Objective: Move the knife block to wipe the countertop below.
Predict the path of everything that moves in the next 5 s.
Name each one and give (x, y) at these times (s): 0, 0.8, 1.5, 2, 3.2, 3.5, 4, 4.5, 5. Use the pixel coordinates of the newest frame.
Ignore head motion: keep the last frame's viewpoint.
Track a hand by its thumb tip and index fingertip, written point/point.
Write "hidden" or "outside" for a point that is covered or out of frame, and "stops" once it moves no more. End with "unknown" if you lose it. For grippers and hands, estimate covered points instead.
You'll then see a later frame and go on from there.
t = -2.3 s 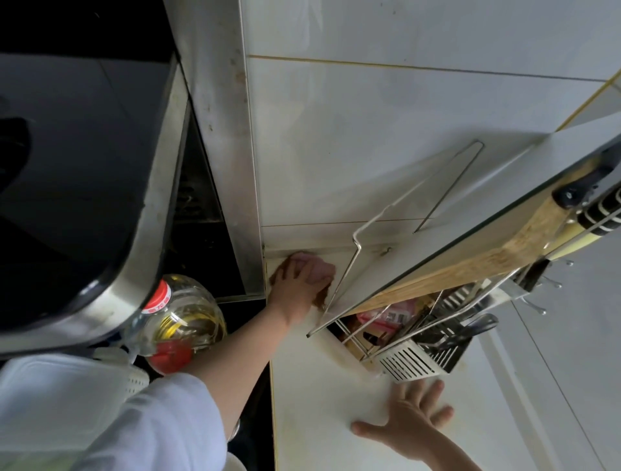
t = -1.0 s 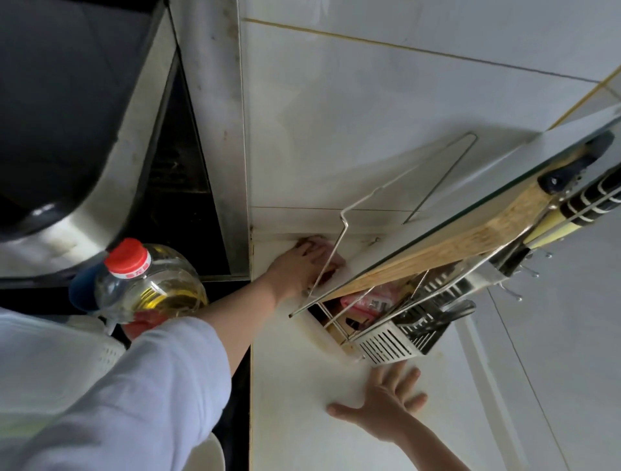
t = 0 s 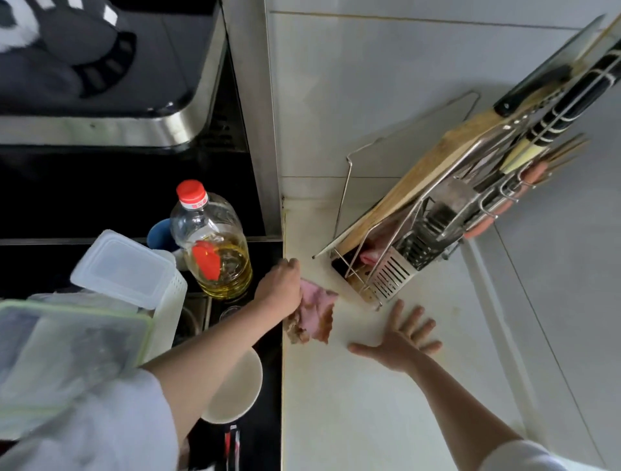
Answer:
pink-brown cloth: (310, 311) (317, 289) (307, 230) (307, 218) (355, 219) (342, 219) (305, 232) (332, 314) (352, 337)
left hand: (296, 282)/(294, 269) (309, 308)/(313, 295) (312, 246)/(310, 227) (305, 233)/(313, 214) (346, 238)/(365, 229) (334, 236)/(353, 216) (303, 252)/(306, 227) (329, 340)/(347, 318) (354, 356)/(365, 337)
right hand: (344, 344)/(404, 302) (345, 346)/(403, 300) (344, 346)/(401, 303) (345, 345)/(401, 310) (344, 341)/(393, 321) (346, 348)/(400, 320) (346, 347)/(400, 303) (354, 355)/(398, 309) (377, 388)/(399, 335)

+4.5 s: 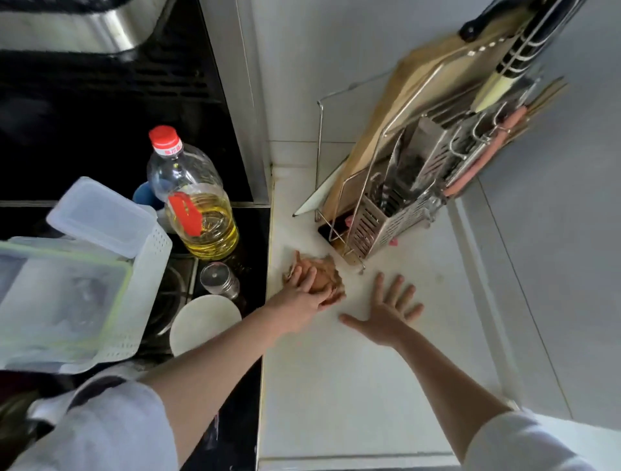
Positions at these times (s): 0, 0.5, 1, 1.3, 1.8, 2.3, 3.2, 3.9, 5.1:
pink-brown cloth: (316, 278) (337, 303) (322, 339) (300, 296) (297, 356) (289, 302) (313, 320) (328, 381) (373, 418)
left hand: (312, 302)/(331, 282) (336, 317)/(348, 300) (315, 355)/(335, 337) (299, 311)/(315, 288) (269, 325)/(283, 306) (271, 278)/(285, 260) (265, 295)/(274, 280) (277, 359)/(287, 314) (267, 349)/(280, 309)
right hand: (335, 315)/(383, 274) (357, 347)/(382, 298) (375, 347)/(382, 298) (380, 346)/(382, 299) (290, 375)/(275, 344) (271, 329)/(272, 296) (302, 345)/(296, 312) (298, 410)/(301, 365) (361, 424)/(351, 400)

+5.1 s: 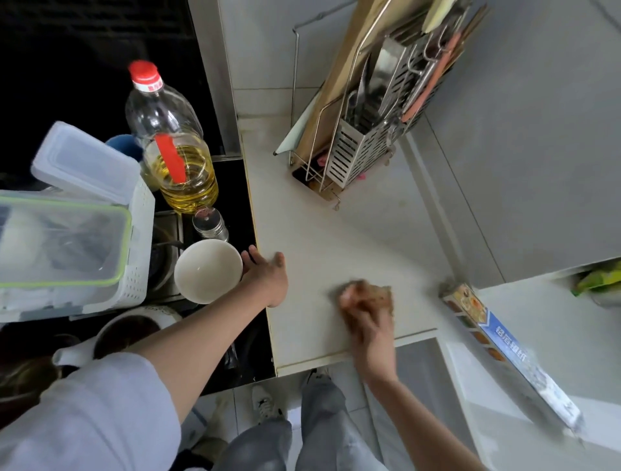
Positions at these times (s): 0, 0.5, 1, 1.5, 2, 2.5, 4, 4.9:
pink-brown cloth: (367, 305) (365, 255) (330, 225) (360, 221) (368, 223) (368, 223) (357, 223) (315, 173)
metal knife rack with cutting boards and utensils: (383, 87) (383, 87) (383, 87) (383, 87) (395, 76) (374, 86) (345, 60) (345, 60)
left hand: (266, 280)/(271, 247) (282, 265)/(282, 239) (271, 236)/(279, 220) (296, 249)/(281, 225) (381, 159)/(319, 115) (370, 152)/(317, 114) (291, 220)/(290, 194) (291, 238)/(278, 193)
right hand: (355, 320)/(345, 305) (344, 280)/(345, 249) (300, 255)/(307, 230) (341, 250)/(337, 230) (410, 128)/(435, 103) (400, 122)/(409, 101) (347, 248)/(332, 231) (300, 197)/(294, 177)

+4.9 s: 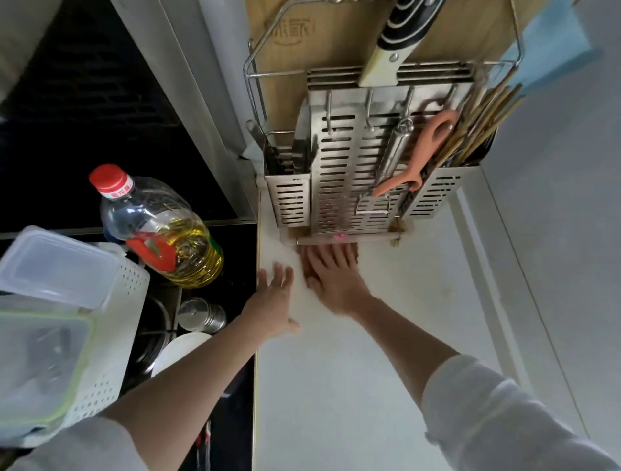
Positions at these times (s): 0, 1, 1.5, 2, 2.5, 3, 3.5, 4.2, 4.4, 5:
pink-brown cloth: (330, 254) (388, 293) (442, 242) (444, 238) (444, 242) (442, 199) (442, 194) (454, 286) (354, 306) (320, 372)
left hand: (297, 326)/(290, 266) (314, 312)/(309, 260) (347, 323)/(363, 270) (349, 324)/(364, 271) (349, 323)/(364, 271) (349, 324)/(363, 271) (347, 323)/(362, 271) (323, 306)/(328, 275) (294, 322)/(305, 285) (270, 326)/(285, 290)
right hand: (312, 278)/(311, 248) (378, 322)/(371, 293) (430, 265)/(418, 245) (424, 256)/(410, 242) (428, 268)/(419, 246) (417, 212)/(426, 187) (409, 210)/(424, 177) (421, 297)/(433, 271) (328, 336)/(328, 300) (311, 401)/(304, 359)

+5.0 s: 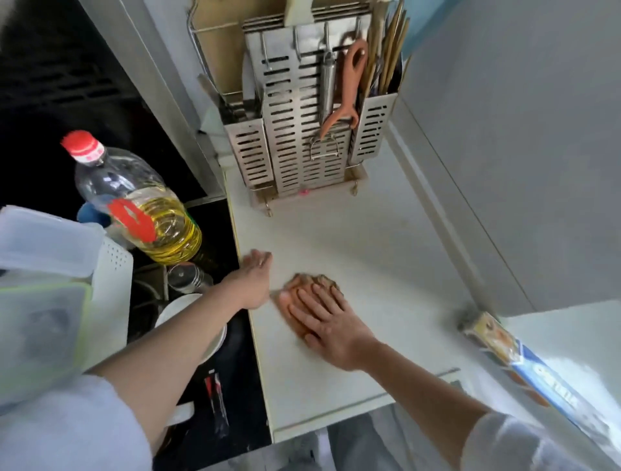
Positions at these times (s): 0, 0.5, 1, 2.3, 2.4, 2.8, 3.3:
pink-brown cloth: (309, 302) (329, 361) (310, 383) (477, 369) (558, 378) outside (564, 364)
long blue foil box: (541, 379) (541, 379) (541, 379) (541, 379) (541, 379) (539, 398) (479, 348)
left hand: (257, 281)/(264, 249) (270, 311)/(308, 296) (268, 312)/(307, 296) (346, 321)/(346, 294) (422, 332)/(432, 308) (522, 375)/(558, 364) (460, 310)/(488, 309)
right hand: (306, 333)/(293, 300) (330, 399)/(313, 362) (320, 419)/(297, 394) (495, 378)/(471, 372) (580, 391)/(551, 379) outside (590, 380)/(566, 371)

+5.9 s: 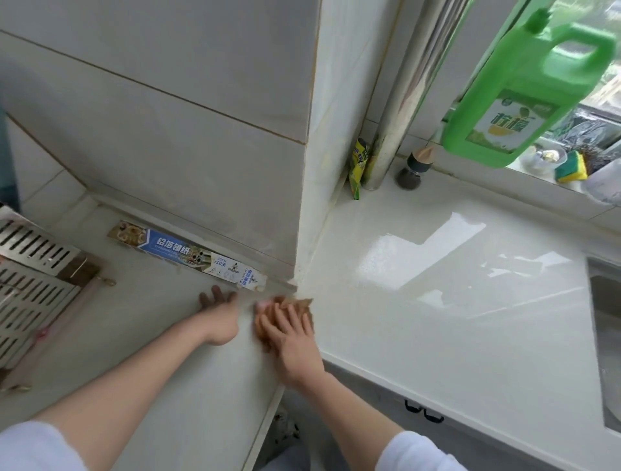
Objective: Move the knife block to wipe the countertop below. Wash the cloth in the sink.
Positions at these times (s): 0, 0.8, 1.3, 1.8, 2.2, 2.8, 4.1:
pink-brown cloth: (283, 320) outside outside outside outside outside outside
left hand: (223, 319)/(228, 293) (586, 407)/(562, 377) outside outside outside outside outside
right hand: (278, 339)/(268, 312) outside outside outside outside outside outside

